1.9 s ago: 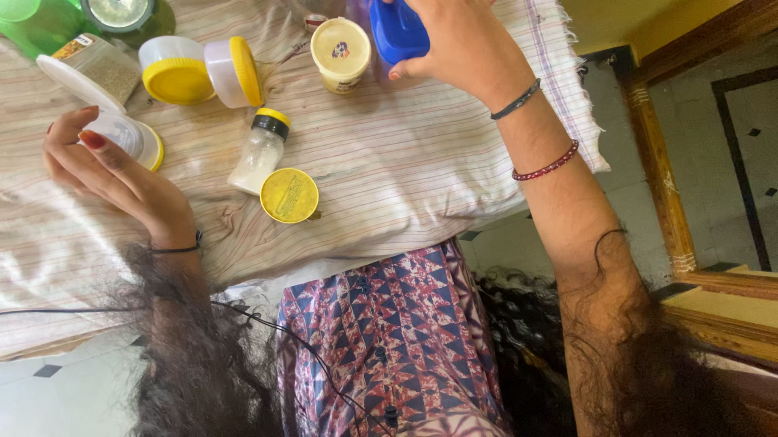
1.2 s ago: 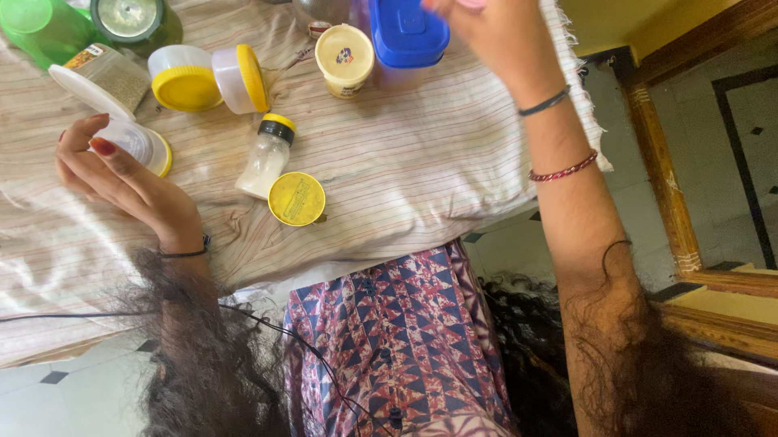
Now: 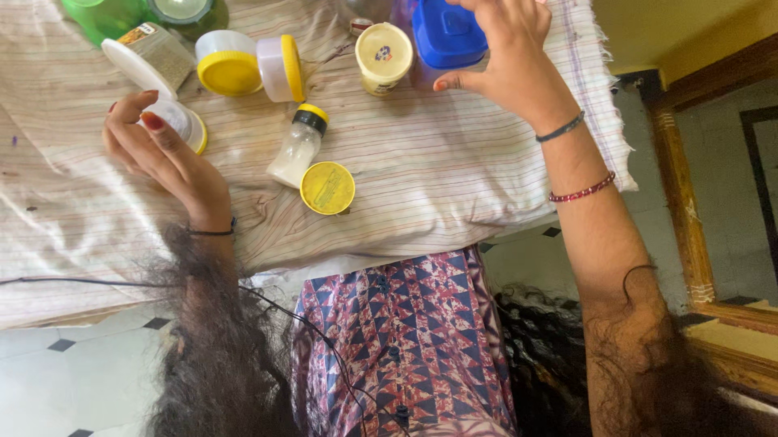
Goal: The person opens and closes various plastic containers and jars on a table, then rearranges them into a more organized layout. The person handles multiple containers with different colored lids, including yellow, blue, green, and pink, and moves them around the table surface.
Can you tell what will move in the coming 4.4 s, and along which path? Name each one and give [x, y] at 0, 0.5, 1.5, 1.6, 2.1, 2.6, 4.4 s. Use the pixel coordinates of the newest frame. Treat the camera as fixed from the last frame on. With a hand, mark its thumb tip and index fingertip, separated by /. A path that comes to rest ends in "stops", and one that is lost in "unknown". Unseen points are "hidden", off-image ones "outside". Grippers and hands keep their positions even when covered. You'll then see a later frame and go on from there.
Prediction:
translucent round tub with lemon-yellow lid: [177, 127] [177, 127] [221, 128] [222, 128] [229, 119] [495, 39] hidden
left hand: [151, 124]/[155, 100] [120, 122]/[100, 118] [152, 109]/[205, 81] [157, 111]/[206, 75] [205, 153]/[191, 86] [186, 112]/[183, 86] [190, 109]/[193, 103]
right hand: [435, 88]/[452, 5] [382, 134]/[391, 133] [371, 115]/[366, 102] [354, 111]/[347, 89] [246, 175]/[211, 77] [466, 64]/[523, 18] [510, 10]/outside

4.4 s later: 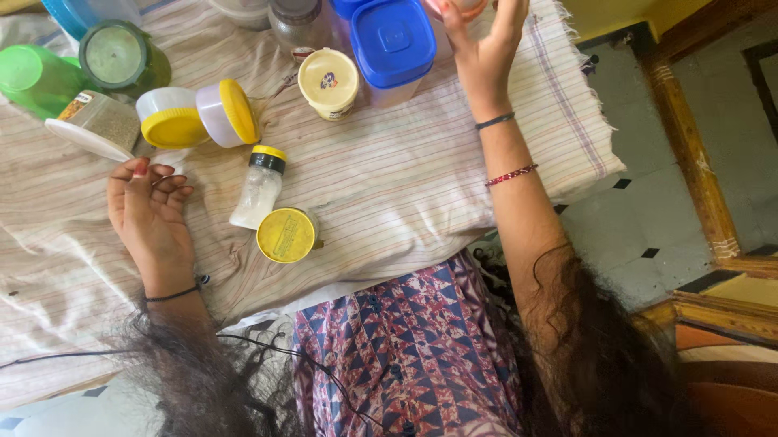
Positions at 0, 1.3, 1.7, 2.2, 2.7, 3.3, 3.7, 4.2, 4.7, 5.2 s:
pale lilac round tub with yellow lid: [227, 114] [227, 114] [227, 114] [227, 114] [218, 111] [228, 83] [227, 89] [227, 112] [219, 113] [464, 70]
left hand: [137, 169]/[140, 162] [182, 175]/[168, 163] [227, 193]/[213, 136] [220, 192]/[197, 137] [203, 191]/[190, 132] [214, 186]/[201, 128] [214, 181]/[189, 126] [217, 181]/[197, 131] [213, 183]/[193, 134] [212, 174]/[180, 127]
right hand: [448, 9]/outside [488, 21]/outside [489, 20]/outside [487, 34]/outside [231, 155]/[191, 87] [229, 125]/[213, 80] [240, 136]/[222, 87] [235, 146]/[217, 90] [227, 155]/[219, 86] [435, 91]/[482, 54]

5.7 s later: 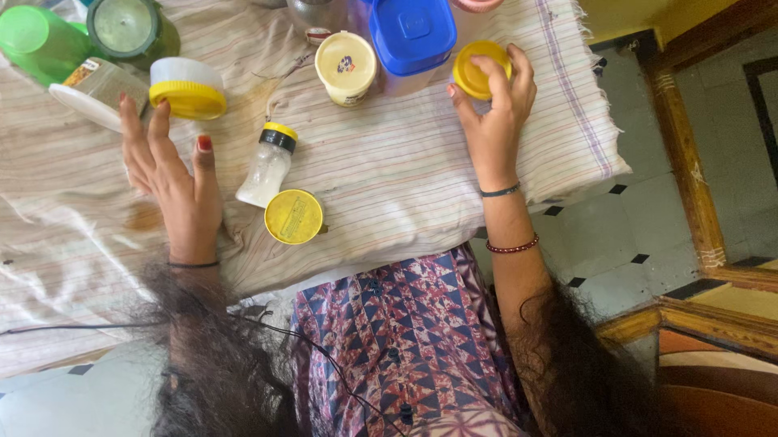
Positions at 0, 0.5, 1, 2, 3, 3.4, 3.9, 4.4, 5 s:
pale lilac round tub with yellow lid: [481, 70] [477, 62] [474, 62] [311, 85] [146, 65] stops
clear container with light blue lid: hidden hidden hidden hidden outside outside [473, 46] [455, 66] [433, 76]
left hand: [206, 136]/[165, 106] [213, 145]/[157, 113] [238, 156]/[205, 112] [227, 152]/[182, 113] [203, 139]/[151, 109] [217, 140]/[168, 113] [188, 144]/[154, 125] [199, 145]/[158, 128] [208, 145]/[165, 119]
right hand: [449, 90]/[477, 61] [453, 85]/[492, 55] [453, 86]/[487, 57] [317, 134]/[331, 78] outside outside [450, 98]/[495, 43] [443, 105]/[486, 60] [211, 126]/[169, 49]

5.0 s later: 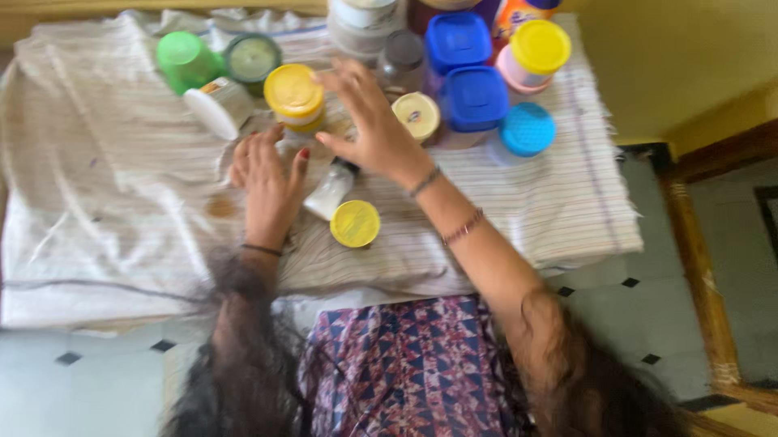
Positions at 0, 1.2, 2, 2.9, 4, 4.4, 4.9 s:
pale lilac round tub with yellow lid: [294, 93] [564, 104] [554, 96] stops
whitish round tub with yellow lid: [303, 120] [534, 121] [530, 116] [536, 122] stops
small green-labelled jar with yellow lid: [355, 223] [355, 223] [355, 223] [483, 164] [487, 146] stops
left hand: [305, 156]/[279, 130] [289, 141]/[271, 125] stops
right hand: [322, 141]/[319, 80] [533, 134]/[585, 75] [518, 128]/[571, 76] [458, 183]/[512, 147] [458, 170]/[490, 165] [475, 177]/[485, 188] [352, 188]/[325, 152]

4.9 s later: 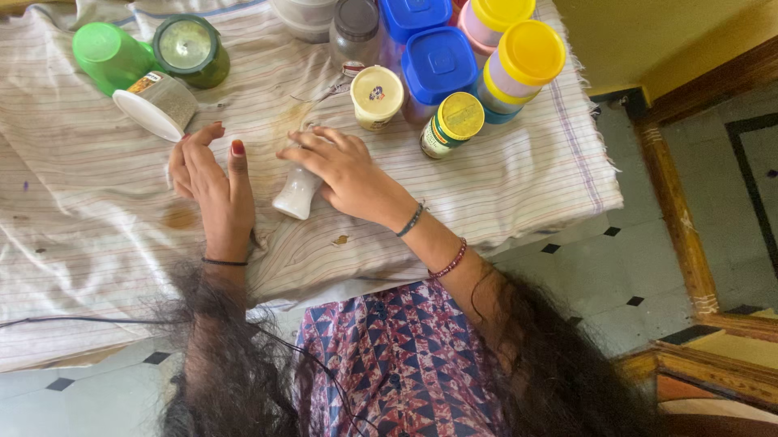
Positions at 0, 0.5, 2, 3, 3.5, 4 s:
glass shaker with yellow and black cap: [299, 188] [390, 139] [405, 136] stops
clear labelled tub with white lid: [157, 106] [157, 106] [157, 106] [240, 148] [193, 143] [191, 145]
dark green round jar: [191, 51] [191, 51] [191, 51] [191, 51] [190, 47] [211, 59]
left hand: [239, 145]/[222, 130] [245, 145]/[223, 128] [227, 153]/[191, 132] [283, 168]/[186, 122] [247, 146]/[139, 131] [240, 144]/[132, 135]
right hand: [320, 184]/[282, 150] [390, 160]/[384, 113] [267, 171]/[258, 125] [239, 99]/[270, 120] [204, 57]/[230, 75] [219, 56]/[246, 68]

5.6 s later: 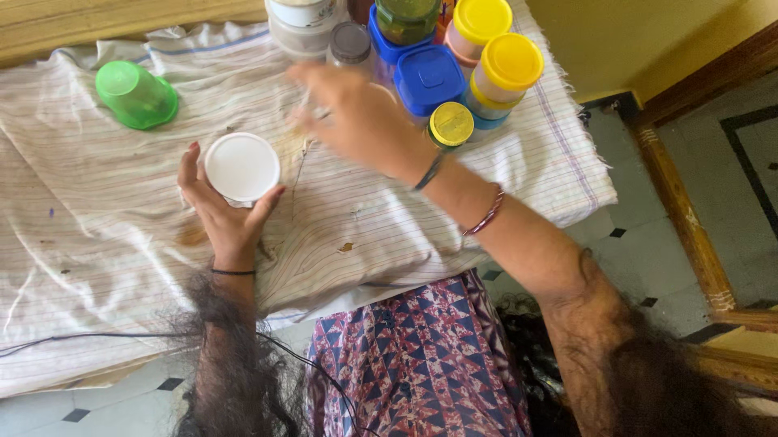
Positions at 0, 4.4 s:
clear labelled tub with white lid: [242, 169] [449, 64]
bright green plastic container: [136, 96] [346, 193]
left hand: [286, 188]/[192, 156] [312, 154]/[364, 170]
right hand: [296, 119]/[293, 72] [434, 95]/[445, 25]

